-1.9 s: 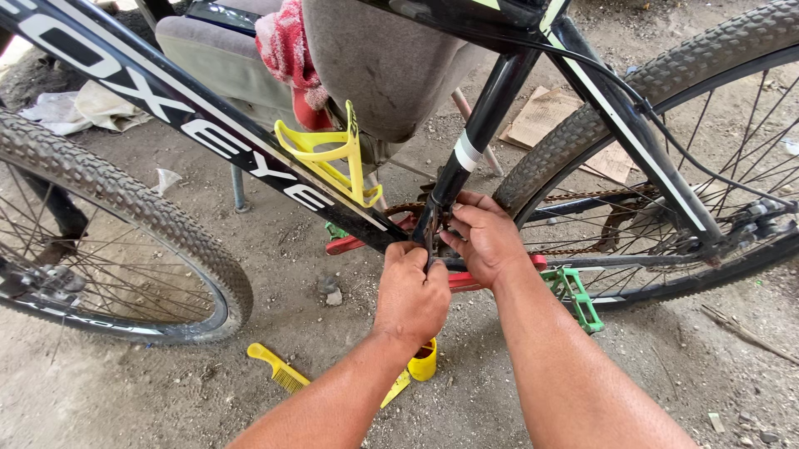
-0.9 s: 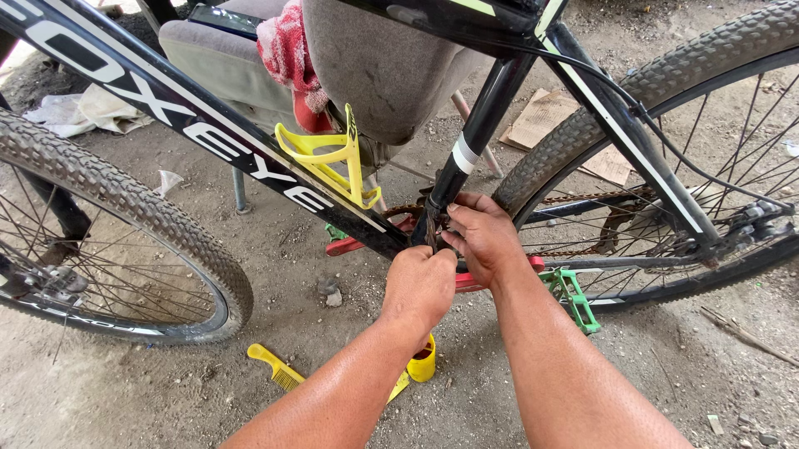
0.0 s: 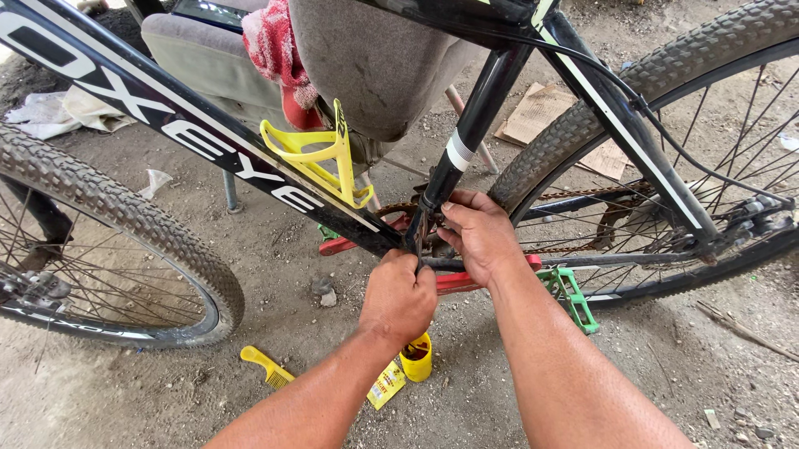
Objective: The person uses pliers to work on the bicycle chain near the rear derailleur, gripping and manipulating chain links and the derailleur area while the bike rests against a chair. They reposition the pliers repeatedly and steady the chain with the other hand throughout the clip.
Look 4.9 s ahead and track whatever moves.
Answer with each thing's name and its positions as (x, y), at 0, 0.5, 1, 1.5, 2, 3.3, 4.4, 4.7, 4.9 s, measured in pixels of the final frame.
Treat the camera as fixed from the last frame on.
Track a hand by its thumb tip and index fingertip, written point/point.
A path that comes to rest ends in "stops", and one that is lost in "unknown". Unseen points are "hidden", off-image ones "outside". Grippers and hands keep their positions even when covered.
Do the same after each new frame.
dark metal pliers: (419, 241) (439, 252) (423, 253) (422, 251) (419, 240) (421, 242) (425, 238) (422, 246) (430, 244)
left hand: (423, 269)/(417, 280) (445, 270)/(452, 276) (421, 242)/(425, 245) (427, 232)/(430, 240) (416, 267)/(409, 275) (424, 268)/(415, 280) (428, 257)/(419, 269) (420, 269)/(425, 286) (430, 256)/(439, 270)

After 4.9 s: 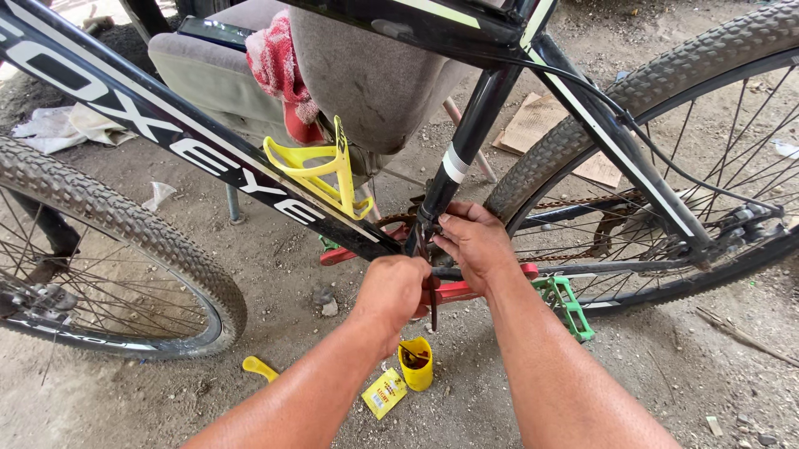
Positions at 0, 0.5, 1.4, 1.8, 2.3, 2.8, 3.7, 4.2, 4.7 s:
left hand: (425, 267)/(433, 280) (429, 263)/(428, 281) (415, 270)/(425, 274) (426, 270)/(428, 282) (425, 273)/(421, 288) (421, 274)/(431, 283) (414, 274)/(423, 279) (432, 252)/(434, 263) (434, 248)/(441, 262)

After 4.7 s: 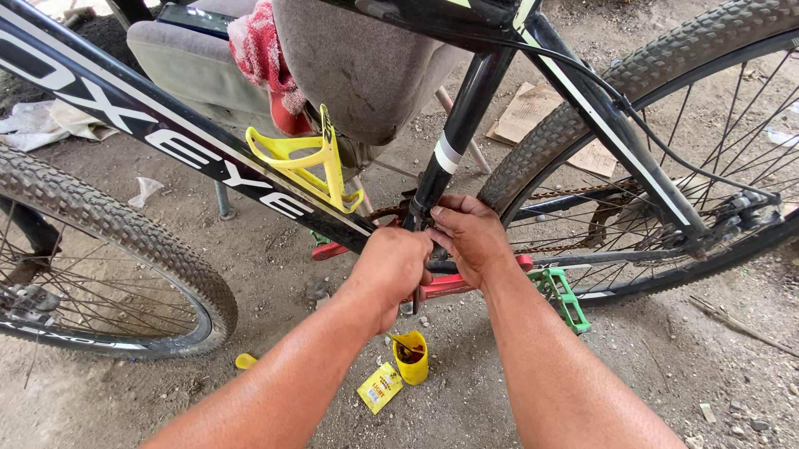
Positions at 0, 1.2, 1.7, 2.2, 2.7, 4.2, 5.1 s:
dark metal pliers: (417, 258) (411, 248) (399, 246) (399, 210) (397, 208) (401, 205) (404, 200)
left hand: (426, 244)/(433, 258) (414, 277)/(411, 277) (409, 262)/(418, 277) (402, 225)/(411, 220) (400, 224)/(410, 213) stops
right hand: (436, 210)/(435, 202) (437, 210)/(435, 202) (437, 214)/(434, 201) (438, 217)/(431, 195) (458, 209)/(448, 198) (462, 218)/(445, 213) (437, 216)/(431, 203)

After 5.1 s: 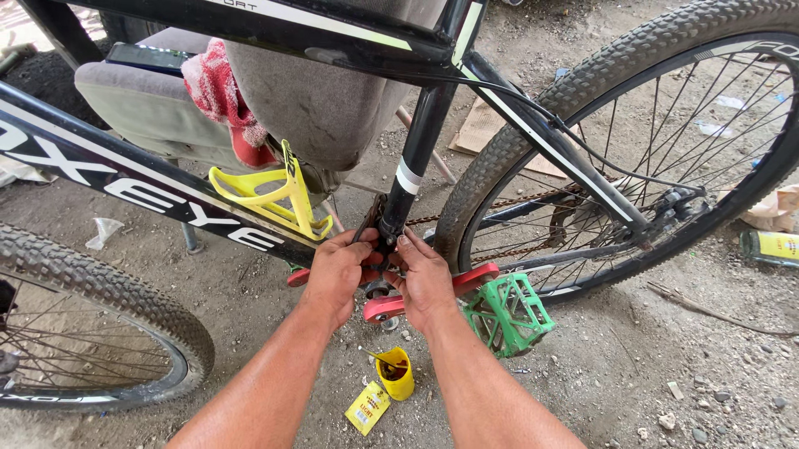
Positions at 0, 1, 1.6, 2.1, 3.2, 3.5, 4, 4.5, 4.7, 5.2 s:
dark metal pliers: (367, 224) (374, 264) (383, 275) (391, 272) (386, 276) (384, 283) (383, 281) stops
left hand: (367, 245)/(377, 234) (375, 285)/(390, 291) (391, 296)/(405, 293) (405, 284)/(417, 297) (401, 303)/(400, 296) (392, 310)/(399, 303) (393, 307)/(400, 302) stops

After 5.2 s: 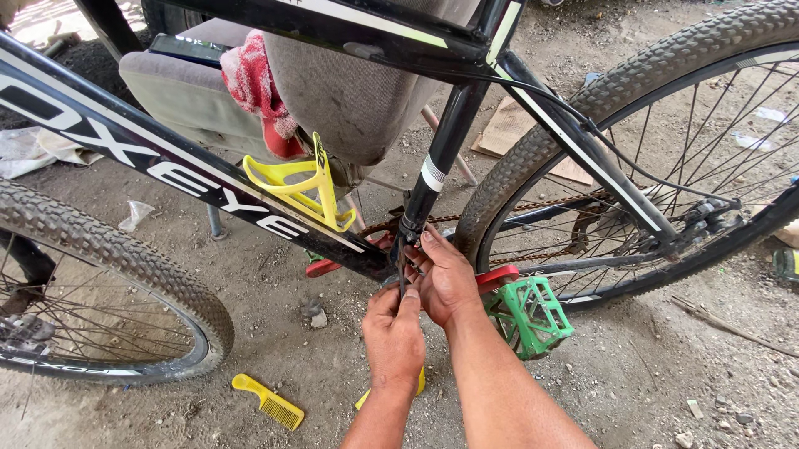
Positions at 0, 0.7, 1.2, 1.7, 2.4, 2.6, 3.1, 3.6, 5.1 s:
dark metal pliers: (401, 268) (391, 231) (389, 228) (393, 231) (404, 264) (400, 259) (403, 259) (395, 262) (415, 269)
left hand: (412, 294)/(419, 291) (388, 243)/(399, 236) (385, 240)/(395, 237) (393, 244)/(405, 241) (415, 285)/(421, 281) (412, 280)/(419, 277) (410, 284)/(412, 283) (400, 281)/(402, 271) (430, 300)/(428, 287)

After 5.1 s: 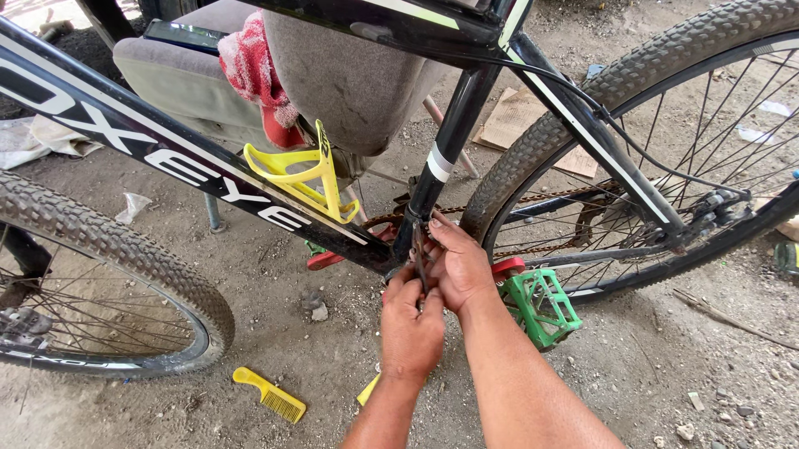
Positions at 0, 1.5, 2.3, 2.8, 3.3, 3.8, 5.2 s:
left hand: (435, 292)/(433, 278) (418, 282)/(431, 278) (435, 265)/(441, 265) (427, 281)/(426, 272) (439, 271)/(448, 275) (437, 261)/(445, 269) (439, 266)/(445, 267)

